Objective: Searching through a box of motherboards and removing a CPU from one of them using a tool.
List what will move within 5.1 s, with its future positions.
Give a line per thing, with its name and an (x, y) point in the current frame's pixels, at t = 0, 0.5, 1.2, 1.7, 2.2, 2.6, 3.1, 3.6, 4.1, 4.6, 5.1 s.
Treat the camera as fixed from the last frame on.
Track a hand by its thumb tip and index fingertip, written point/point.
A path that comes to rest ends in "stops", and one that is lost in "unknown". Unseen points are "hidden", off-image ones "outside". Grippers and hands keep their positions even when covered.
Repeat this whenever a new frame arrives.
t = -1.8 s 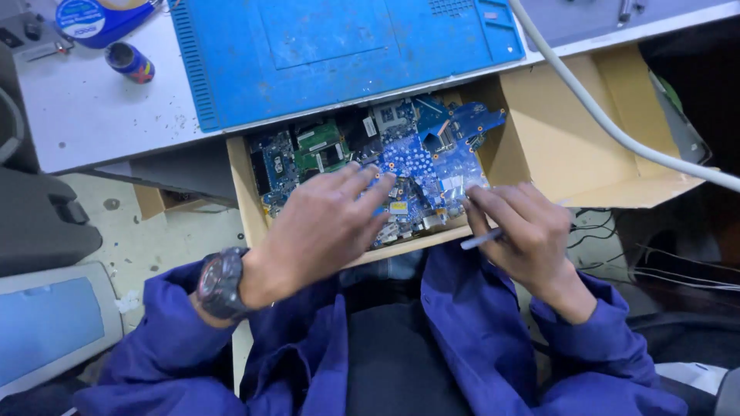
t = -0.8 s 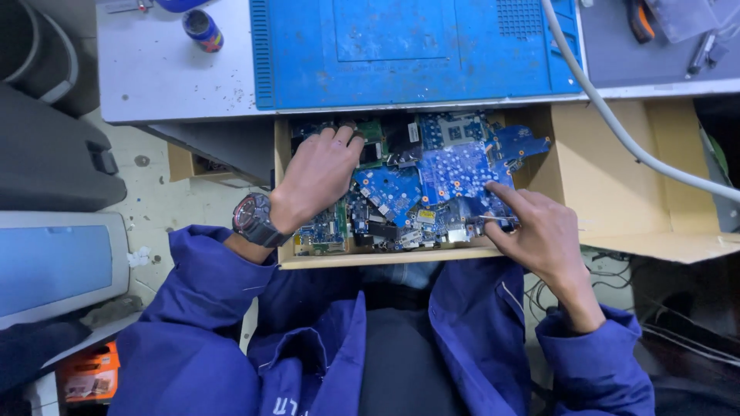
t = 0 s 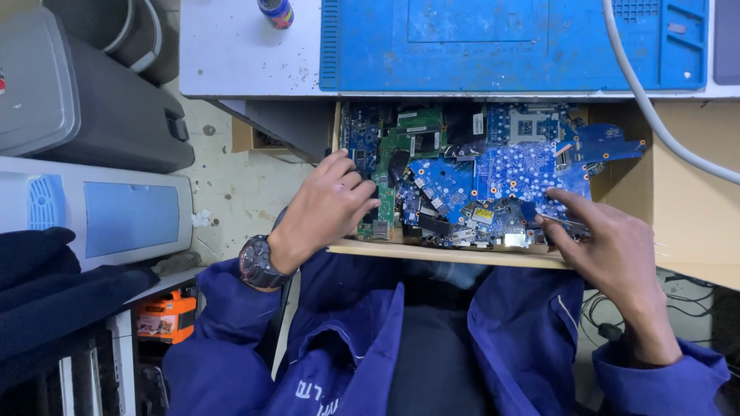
metal tweezers: (567, 223) (581, 214) (574, 216) (619, 228) (585, 224) hidden hidden hidden hidden hidden hidden
blue motherboard with silver bracket: (520, 172) (532, 169) (532, 170) (561, 164) (552, 154) (538, 213) (537, 238) (501, 145) (460, 48) (440, 30) (434, 25)
left hand: (379, 203)/(365, 197) (462, 159)/(496, 144) (439, 213)/(463, 178) (438, 175)/(460, 168) (429, 157)/(431, 163) (422, 159)/(423, 169) (421, 148)/(462, 208) (446, 149)/(401, 179) (410, 88)/(409, 114) (382, 69)/(408, 88) (419, 132)/(402, 70)
right hand: (544, 223)/(549, 193) (557, 209)/(570, 182) (546, 217)/(558, 184) (594, 227)/(598, 193) (568, 230)/(573, 186) (597, 302)/(603, 262) (613, 356)/(625, 317) (687, 266)/outside (601, 246)/(603, 235) (584, 251)/(587, 232) (583, 255)/(587, 236)

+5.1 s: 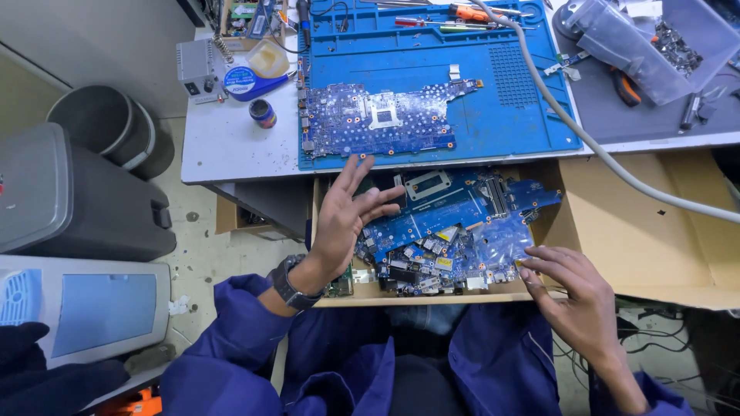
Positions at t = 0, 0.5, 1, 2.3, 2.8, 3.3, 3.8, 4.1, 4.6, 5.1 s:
metal tweezers: hidden hidden hidden hidden (533, 228) (523, 208) (536, 211) (544, 214) (558, 234) (570, 277)
green motherboard: (342, 281) (362, 194) (407, 227) (421, 215) (418, 195) (406, 202) (395, 203) (402, 205) (428, 207) (468, 223)
left hand: (375, 193)/(359, 153) (384, 218)/(392, 187) (420, 234)/(444, 218) (360, 288)/(391, 224) (363, 277)/(394, 226) (373, 269)/(393, 228) (382, 285)/(364, 243) (381, 292)/(374, 240) (394, 297)/(392, 250) (385, 274)/(402, 257)
right hand: (522, 279)/(521, 264) (517, 272)/(513, 268) (507, 281)/(511, 254) (467, 236)/(451, 222) (458, 227)/(447, 214) (456, 206)/(440, 200) (468, 206)/(456, 192) (479, 218)/(466, 201) (490, 236)/(478, 215) (531, 257)/(514, 240)

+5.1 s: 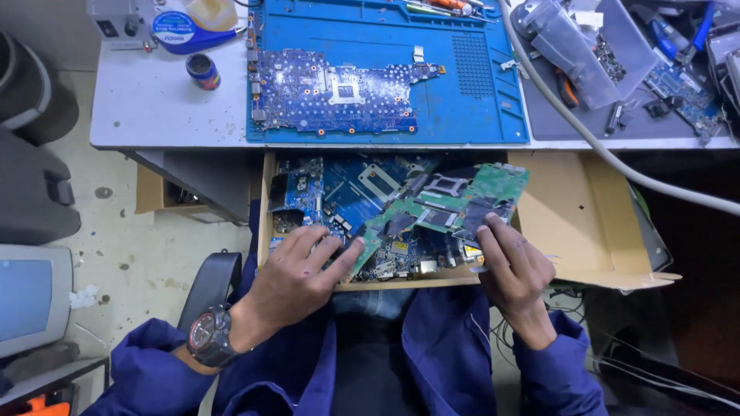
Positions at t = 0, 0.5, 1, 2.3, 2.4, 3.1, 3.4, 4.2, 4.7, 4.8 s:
metal tweezers: (521, 265) (546, 338) (595, 289) (518, 244) (518, 244) (487, 250) (482, 250) (517, 233) (499, 223) (481, 219)
green motherboard: (442, 210) (491, 258) (444, 181) (426, 207) (427, 208) (400, 222) (401, 231) (403, 216) (396, 219) (396, 216)
left hand: (341, 261)/(360, 243) (368, 282)/(393, 261) (300, 233)/(298, 244) (302, 223)/(307, 223) (303, 222)/(307, 223) (297, 236)/(280, 233) (345, 254)/(331, 219) (394, 267)/(393, 215) stops
right hand: (487, 246)/(472, 228) (557, 301)/(555, 272) (635, 261)/(623, 230) (513, 222)/(491, 220) (513, 224)/(493, 221) (468, 237)/(458, 225) (470, 237)/(466, 218) (513, 239)/(533, 226) (495, 230)/(486, 213) (456, 223)/(450, 214)

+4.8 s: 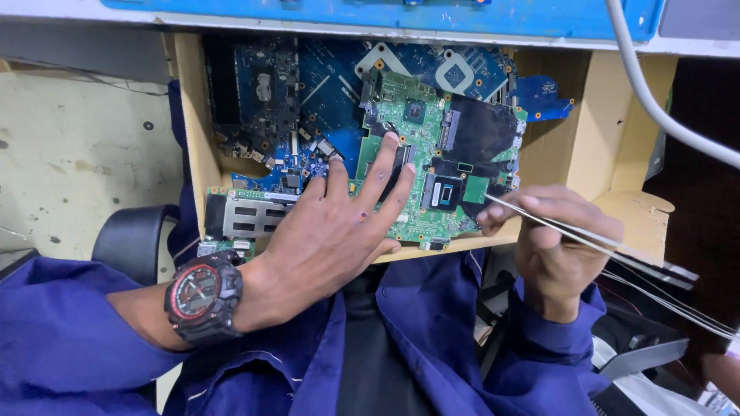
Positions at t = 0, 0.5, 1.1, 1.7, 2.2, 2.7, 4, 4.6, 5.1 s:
metal tweezers: (590, 240) (522, 211) (499, 220) (499, 204) (515, 216) (513, 205) (522, 208) (492, 196) (489, 192)
green motherboard: (416, 168) (414, 163) (412, 162) (425, 145) (473, 141) (468, 136) (482, 159) stops
left hand: (397, 242)/(411, 166) (367, 211)/(406, 162) (361, 206)/(400, 162) (442, 243)/(442, 168) (521, 212)/(553, 224) (489, 196)/(547, 208) (501, 212)/(508, 198) (479, 208)/(499, 189) (476, 202)/(493, 186)
right hand: (541, 235)/(524, 205) (448, 197)/(457, 195) (444, 198)/(432, 206) (461, 198)/(447, 192) (470, 209)/(481, 217) (469, 205)/(474, 212) (564, 230)/(545, 196) (558, 231)/(537, 199) (550, 229)/(528, 201)

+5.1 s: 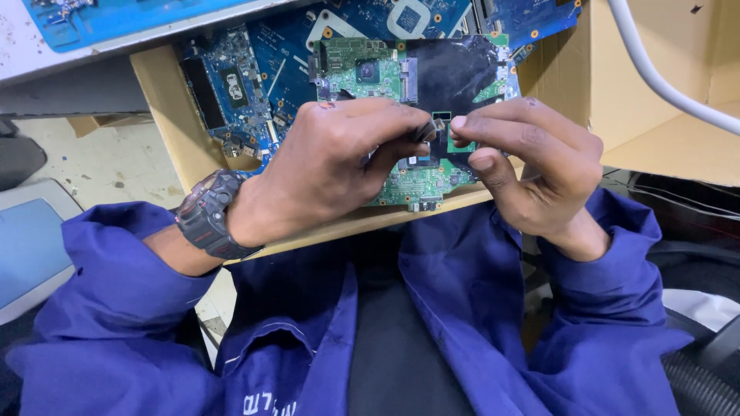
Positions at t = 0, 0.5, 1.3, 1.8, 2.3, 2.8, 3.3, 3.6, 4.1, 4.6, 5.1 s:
metal tweezers: (428, 129) (428, 125) (426, 124) (424, 125) (392, 91) (395, 89) (360, 131) (373, 274) (304, 99) (304, 99) (412, 132)
green motherboard: (399, 95) (389, 90) (382, 83) (375, 83) (363, 127) stops
square CPU chip: hidden hidden hidden hidden (407, 157) (406, 157) (430, 190) (462, 233) (434, 209) (410, 215) (406, 270)
left hand: (419, 143)/(426, 121) (416, 136)/(422, 122) (416, 128)/(407, 122) (397, 130)/(390, 139) (372, 104)/(364, 97) (368, 100)/(362, 96) (375, 146)/(375, 130) (360, 277)/(402, 252) (400, 300)/(393, 171) (402, 254)/(397, 179) (401, 304)/(408, 234)
right hand: (479, 154)/(463, 128) (411, 170)/(429, 132) (410, 161)/(437, 140) (404, 167)/(428, 135) (404, 156)/(416, 135) (395, 183)/(405, 126) (445, 211)/(424, 161) (499, 237)/(471, 205) (461, 202)/(447, 187) (444, 172)/(440, 178) (415, 204)/(420, 194)

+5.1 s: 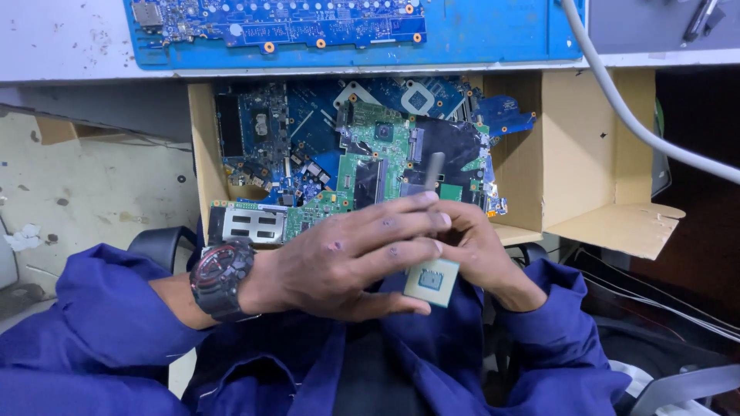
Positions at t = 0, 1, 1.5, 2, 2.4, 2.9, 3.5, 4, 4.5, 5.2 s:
metal tweezers: (434, 179) (499, 216) (487, 182) (471, 200) (467, 198) (463, 197) (458, 198) (455, 200) (459, 210) (440, 215)
square CPU chip: (431, 281) (401, 206) (394, 201) stops
left hand: (425, 310)/(438, 250) (402, 225)/(419, 181) (401, 233)/(413, 181) (388, 219)/(409, 179) stops
right hand: (419, 241)/(421, 234) (486, 248)/(491, 220) (494, 234)/(499, 211) (477, 244)/(468, 215) (474, 239)/(461, 216) (472, 245)/(456, 216) (468, 246)/(452, 218) (464, 249)/(452, 222) (459, 259)/(462, 239) (447, 257)/(447, 230)

